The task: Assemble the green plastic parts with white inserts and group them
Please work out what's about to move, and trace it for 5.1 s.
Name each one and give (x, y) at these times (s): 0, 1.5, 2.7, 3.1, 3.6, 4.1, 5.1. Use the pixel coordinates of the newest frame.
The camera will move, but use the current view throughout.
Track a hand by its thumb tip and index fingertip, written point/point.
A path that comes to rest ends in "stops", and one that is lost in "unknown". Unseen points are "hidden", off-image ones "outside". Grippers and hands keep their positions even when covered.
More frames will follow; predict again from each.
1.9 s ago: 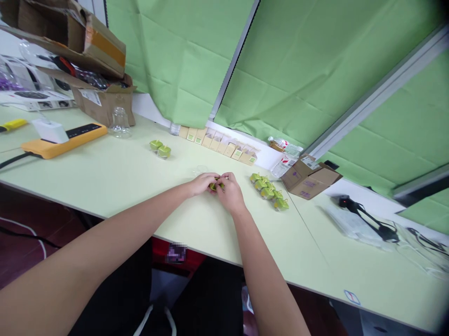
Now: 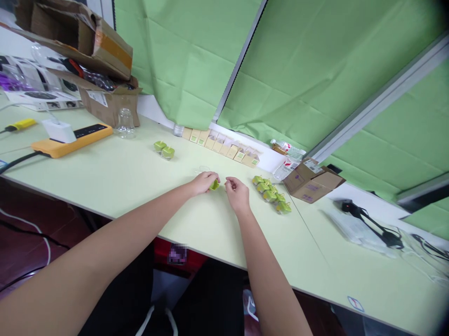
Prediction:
green plastic lid: (215, 185) (224, 178) (223, 177) (221, 177) (219, 180) (218, 180) (218, 184)
left hand: (217, 178)/(220, 183) (225, 182)/(222, 177) (227, 180)/(227, 178) (225, 180)/(225, 179) (220, 180)/(221, 179) (213, 180)/(216, 179) (218, 180)/(214, 187)
right hand: (228, 182)/(225, 180) (224, 181)/(222, 180) (224, 180)/(222, 179) (223, 179)/(219, 179) (222, 182)/(218, 181) (220, 181)/(215, 180) (220, 176)/(218, 181)

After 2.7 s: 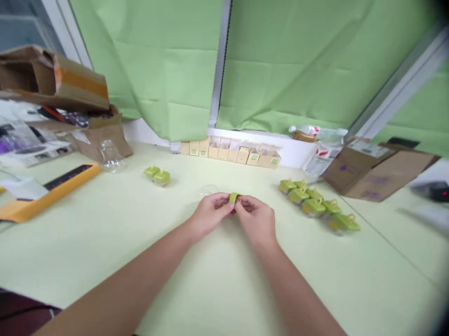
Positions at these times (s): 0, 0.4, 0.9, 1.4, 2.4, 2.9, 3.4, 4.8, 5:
green plastic lid: (234, 198) (230, 199) (228, 204) (226, 204) (226, 214) (230, 212) (233, 202) stops
left hand: (239, 204)/(239, 199) (235, 205)/(236, 201) (230, 204)/(230, 202) (221, 205)/(223, 202) (227, 206)/(222, 218) (232, 211)/(223, 218) (237, 200)/(233, 212) (231, 200)/(227, 214) (230, 204)/(226, 216)
right hand: (236, 201)/(232, 201) (233, 202)/(229, 201) (233, 206)/(228, 203) (230, 207)/(223, 204) (225, 204)/(225, 208) (228, 201)/(230, 208) (234, 198)/(234, 203) (230, 200)/(229, 205) (231, 199)/(230, 210)

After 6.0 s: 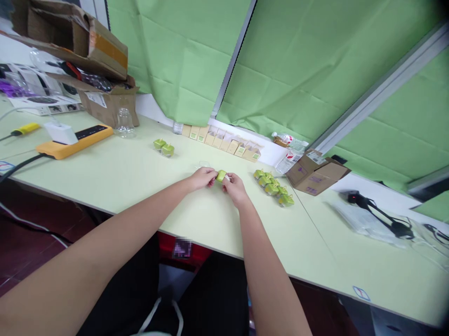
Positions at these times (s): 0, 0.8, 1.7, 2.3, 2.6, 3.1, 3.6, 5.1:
green plastic lid: (220, 176) (220, 176) (220, 176) (220, 176) (219, 177) (220, 174) (220, 172) (211, 175)
white plastic insert: hidden hidden (226, 180) (226, 180) (225, 180) (225, 172) (225, 172) (218, 172)
left hand: (218, 174)/(215, 180) (217, 173)/(218, 176) (225, 178)/(216, 176) (225, 179)/(217, 177) (224, 174)/(217, 172) (223, 170)/(223, 168) (222, 171)/(224, 165) (219, 167)/(221, 167)

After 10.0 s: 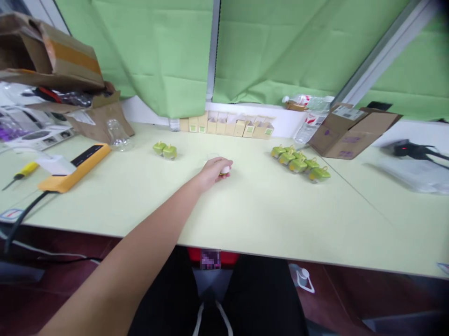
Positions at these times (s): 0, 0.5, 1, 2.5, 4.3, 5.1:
green plastic lid: (222, 174) (223, 172) (222, 169) (226, 157) (236, 164) (235, 162)
white plastic insert: (226, 170) (226, 169) (224, 165) (233, 157) (238, 170) (236, 167)
left hand: (233, 160)/(230, 163) (234, 160)/(230, 162) (232, 154)/(229, 159) (224, 149)/(227, 155) (234, 157)/(234, 161) (239, 154)/(237, 157)

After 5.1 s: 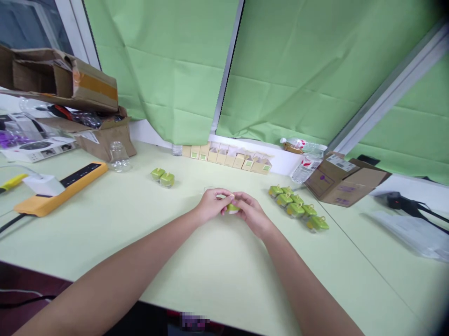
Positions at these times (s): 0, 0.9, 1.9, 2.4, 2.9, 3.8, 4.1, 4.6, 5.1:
green plastic lid: (232, 206) (238, 201) (240, 207) (227, 207) (223, 212) stops
clear plastic cup base: hidden hidden (218, 210) (226, 219) stops
left hand: (236, 198)/(234, 199) (214, 190)/(210, 187) (226, 205)/(225, 202) (231, 228)/(226, 214) (232, 227)/(225, 216) (230, 219)/(232, 211) stops
right hand: (232, 202)/(230, 199) (241, 195)/(243, 199) (240, 200)/(241, 202) (230, 200)/(229, 200) (225, 207)/(223, 208) (226, 209)/(227, 209) stops

